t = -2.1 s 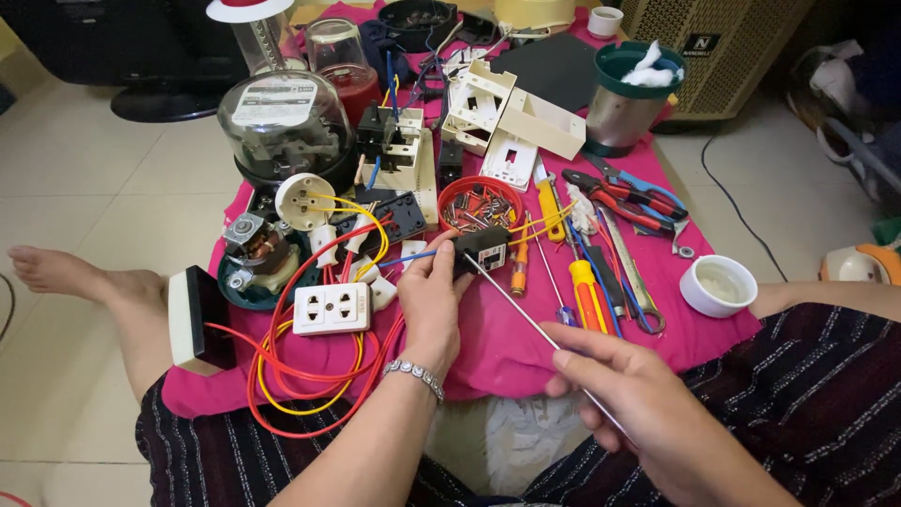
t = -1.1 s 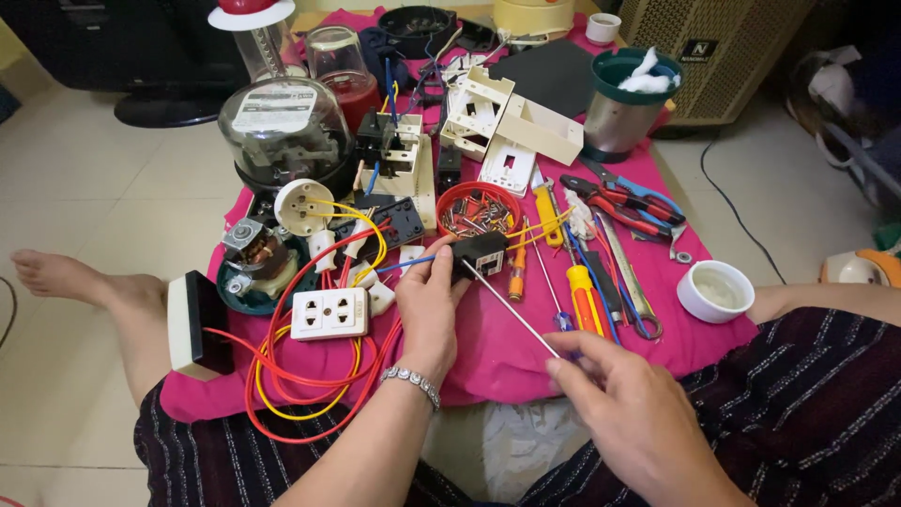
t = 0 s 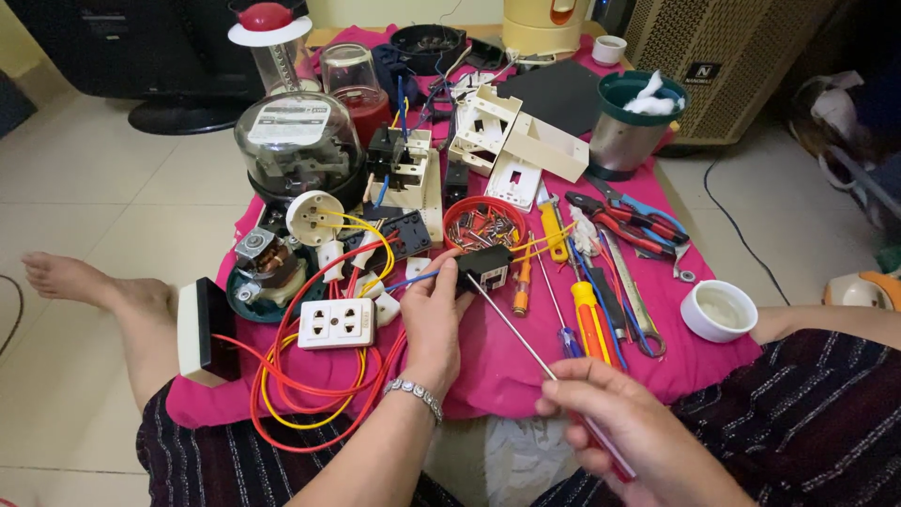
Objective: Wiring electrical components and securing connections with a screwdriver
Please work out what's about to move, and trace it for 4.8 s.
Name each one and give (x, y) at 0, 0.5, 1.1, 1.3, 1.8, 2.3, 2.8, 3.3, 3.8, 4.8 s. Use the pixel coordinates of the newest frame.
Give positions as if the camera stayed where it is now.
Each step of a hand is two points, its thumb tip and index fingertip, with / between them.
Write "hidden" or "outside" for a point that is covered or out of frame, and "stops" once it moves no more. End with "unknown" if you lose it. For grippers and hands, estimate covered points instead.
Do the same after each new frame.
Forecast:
right hand: (557, 385)/(544, 379) (579, 372)/(536, 373) (578, 371)/(535, 375) (548, 396)/(541, 386) (576, 368)/(568, 399) (560, 388)/(560, 378) (581, 367)/(539, 370) (560, 383)/(545, 370) (562, 383)/(539, 365) (536, 392)/(523, 363)

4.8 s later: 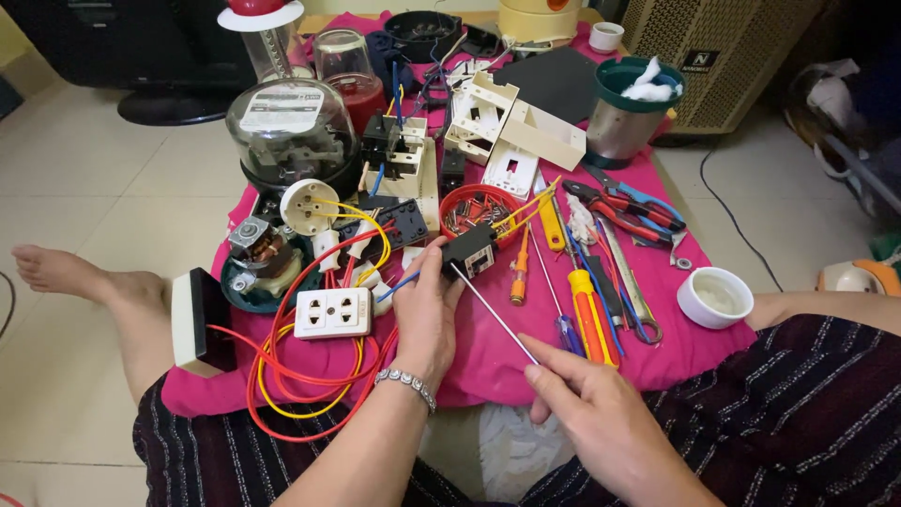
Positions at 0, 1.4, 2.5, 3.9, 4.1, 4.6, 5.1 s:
long red-handled screwdriver: (531, 358) (531, 359) (537, 247) (550, 349) (544, 355) stops
right hand: (534, 377)/(520, 349) (559, 350)/(510, 343) (504, 249)/(511, 245) (560, 363)/(550, 354) (559, 352)/(539, 379) (547, 374)/(532, 361) (541, 380)/(538, 353)

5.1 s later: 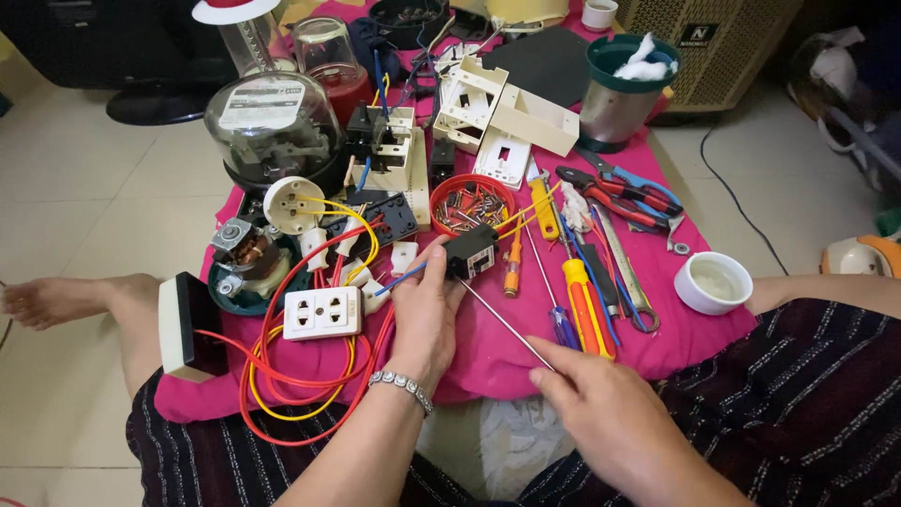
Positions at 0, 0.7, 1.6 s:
long red-handled screwdriver: (541, 359) (532, 340) (527, 369)
right hand: (540, 379)/(537, 350) (560, 387)/(542, 346) (559, 382)/(525, 390)

